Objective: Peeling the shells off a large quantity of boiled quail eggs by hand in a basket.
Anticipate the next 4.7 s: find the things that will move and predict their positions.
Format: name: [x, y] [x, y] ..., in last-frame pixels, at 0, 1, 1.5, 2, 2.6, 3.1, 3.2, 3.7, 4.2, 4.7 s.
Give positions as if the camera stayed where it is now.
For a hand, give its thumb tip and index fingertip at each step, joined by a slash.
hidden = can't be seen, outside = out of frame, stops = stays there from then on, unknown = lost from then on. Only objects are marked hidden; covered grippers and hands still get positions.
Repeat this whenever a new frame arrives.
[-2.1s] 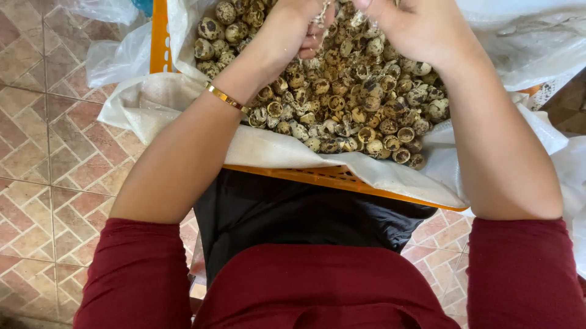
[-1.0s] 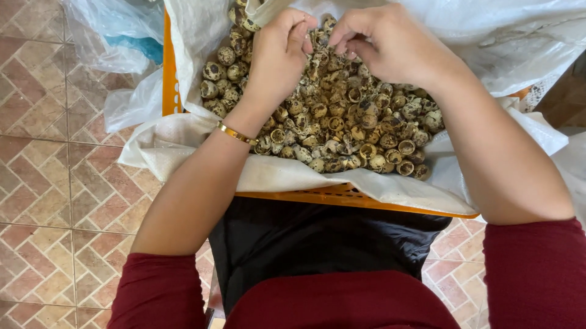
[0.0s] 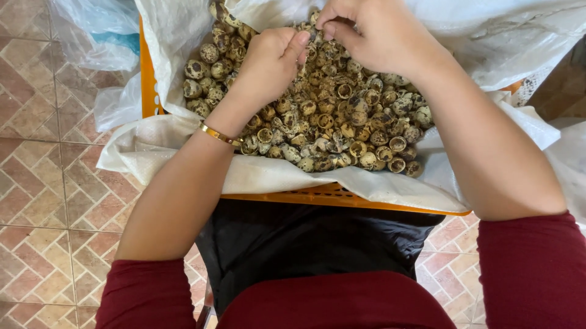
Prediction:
clump of crushed quail eggshell: [306, 40] [304, 31] [303, 26] [313, 39] [310, 39] [311, 36] [310, 35] [327, 50] [321, 55] [317, 59]
left hand: [305, 33]/[302, 65] [316, 2]/[322, 35] [320, 35]/[324, 38] [327, 15]/[334, 19] [319, 14]/[328, 38] [314, 14]/[319, 44] [312, 22]/[328, 34] [326, 49]/[351, 36] [329, 32]/[341, 43] [329, 33]/[344, 48]
right hand: [326, 27]/[323, 33] [356, 2]/[344, 14] [342, 25]/[333, 26] [337, 31]/[329, 31] [352, 9]/[340, 9] outside outside outside [353, 4]/outside outside

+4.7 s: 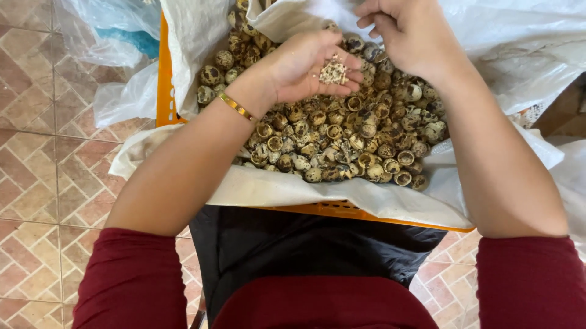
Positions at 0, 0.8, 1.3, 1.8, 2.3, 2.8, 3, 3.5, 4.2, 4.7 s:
clump of crushed quail eggshell: [333, 72] [337, 63] [327, 52] [317, 42] [335, 50] [335, 61] [332, 63] [335, 58] [331, 60] [325, 63]
left hand: [347, 48]/[360, 64] [343, 66]/[359, 74] [339, 21]/[328, 52] [328, 50]/[343, 41] [339, 45]/[351, 35] [329, 72]/[356, 24] [320, 75]/[353, 22] [338, 69]/[362, 27] [347, 51]/[353, 56] [345, 42]/[347, 50]
right hand: [376, 16]/[358, 15] [368, 21]/[357, 20] [362, 28]/[355, 23] [358, 33]/[351, 26] [341, 70]/[330, 30] [332, 76]/[325, 52] [332, 79]/[321, 51] [329, 65]/[333, 58] [355, 41]/[358, 48] [361, 50]/[368, 58]

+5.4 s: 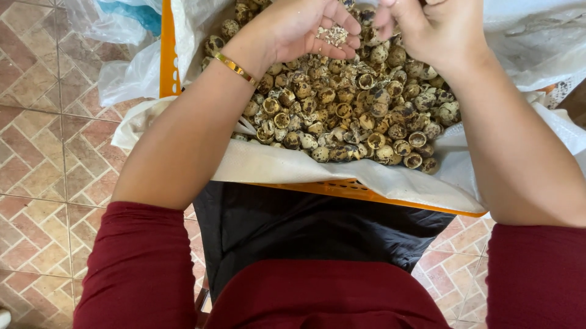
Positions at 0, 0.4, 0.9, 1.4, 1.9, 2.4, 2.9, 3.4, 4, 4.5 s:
clump of crushed quail eggshell: [333, 36] [335, 36] [333, 37] [334, 45] [333, 46] [334, 47] [333, 48] [325, 43] [327, 35] [331, 44]
left hand: outside/[359, 33] [348, 0]/[360, 31] outside/[364, 27] outside/[368, 20] outside/[368, 29] outside/[368, 36] outside/[364, 48] [341, 40]/[348, 44] [339, 19]/[349, 36] outside/[359, 29]
right hand: outside/[382, 21] [368, 11]/[379, 29] [353, 15]/[347, 20] [390, 4]/[414, 36] [343, 54]/[384, 43] [356, 20]/[345, 24] [347, 36]/[356, 38] [359, 55]/[353, 55] [352, 87]/[350, 71] [364, 23]/[350, 20]

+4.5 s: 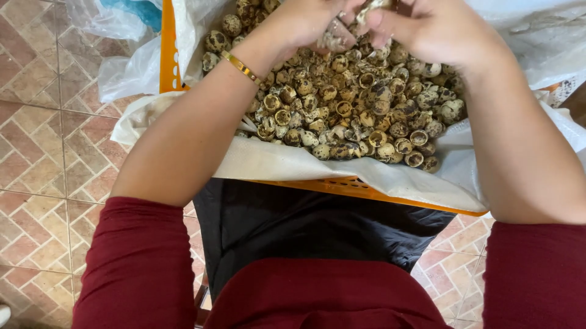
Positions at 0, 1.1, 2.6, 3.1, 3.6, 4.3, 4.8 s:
clump of crushed quail eggshell: [333, 38] [328, 17] hidden hidden hidden hidden hidden
handful of speckled quail eggshells: [372, 13] outside [381, 5] [372, 5] [363, 5] [372, 8] [367, 2]
left hand: outside/[362, 24] [325, 32]/[338, 14] unknown
right hand: [367, 17]/[354, 14] outside/[376, 11] [372, 16]/[371, 21] [358, 24]/[381, 40] [360, 10]/[342, 5] [362, 7]/[346, 16] [353, 10]/[359, 40]

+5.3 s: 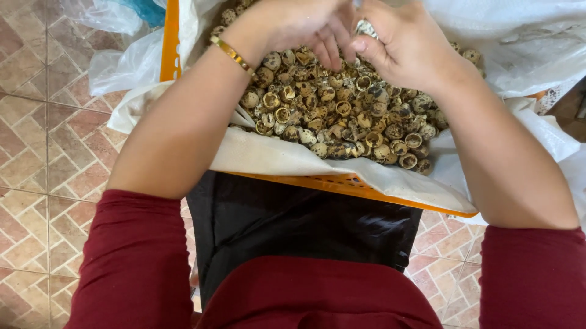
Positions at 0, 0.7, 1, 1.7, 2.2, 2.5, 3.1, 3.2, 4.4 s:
handful of speckled quail eggshells: [366, 29] [377, 18] [382, 14] [362, 53] [374, 19] [377, 11] [358, 32] [360, 30] [352, 45]
left hand: outside/[363, 40] outside/[378, 33] [372, 32]/[383, 44] outside/[387, 67] outside/[393, 50] outside/[392, 58] outside/[390, 39] outside/[387, 43] outside/[388, 43]
right hand: [353, 39]/[358, 40] [375, 18]/[340, 2] [375, 12]/[362, 5] [365, 37]/[363, 48] [371, 15]/[356, 21] [364, 26]/[361, 7] [359, 29]/[372, 42] [371, 19]/[353, 25] [355, 33]/[347, 29]

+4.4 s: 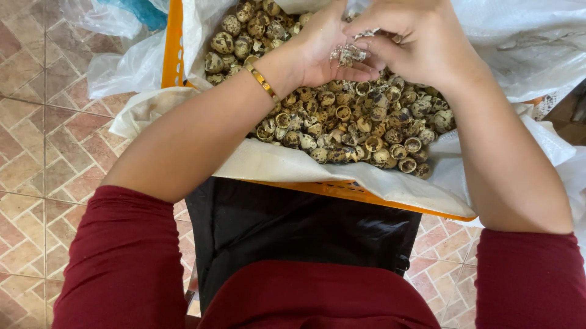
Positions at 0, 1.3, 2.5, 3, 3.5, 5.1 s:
handful of speckled quail eggshells: [352, 50] [352, 57] [351, 62] [358, 62] [348, 61] hidden
left hand: outside/[387, 48] outside/[389, 51] outside/[387, 50] [367, 4]/[389, 43] [361, 65]/[373, 59] [378, 37]/[361, 63]
right hand: [354, 39]/[347, 35] [364, 26]/[363, 29] [353, 48]/[374, 58] [364, 23]/[362, 43] [379, 2]/[374, 23] unknown

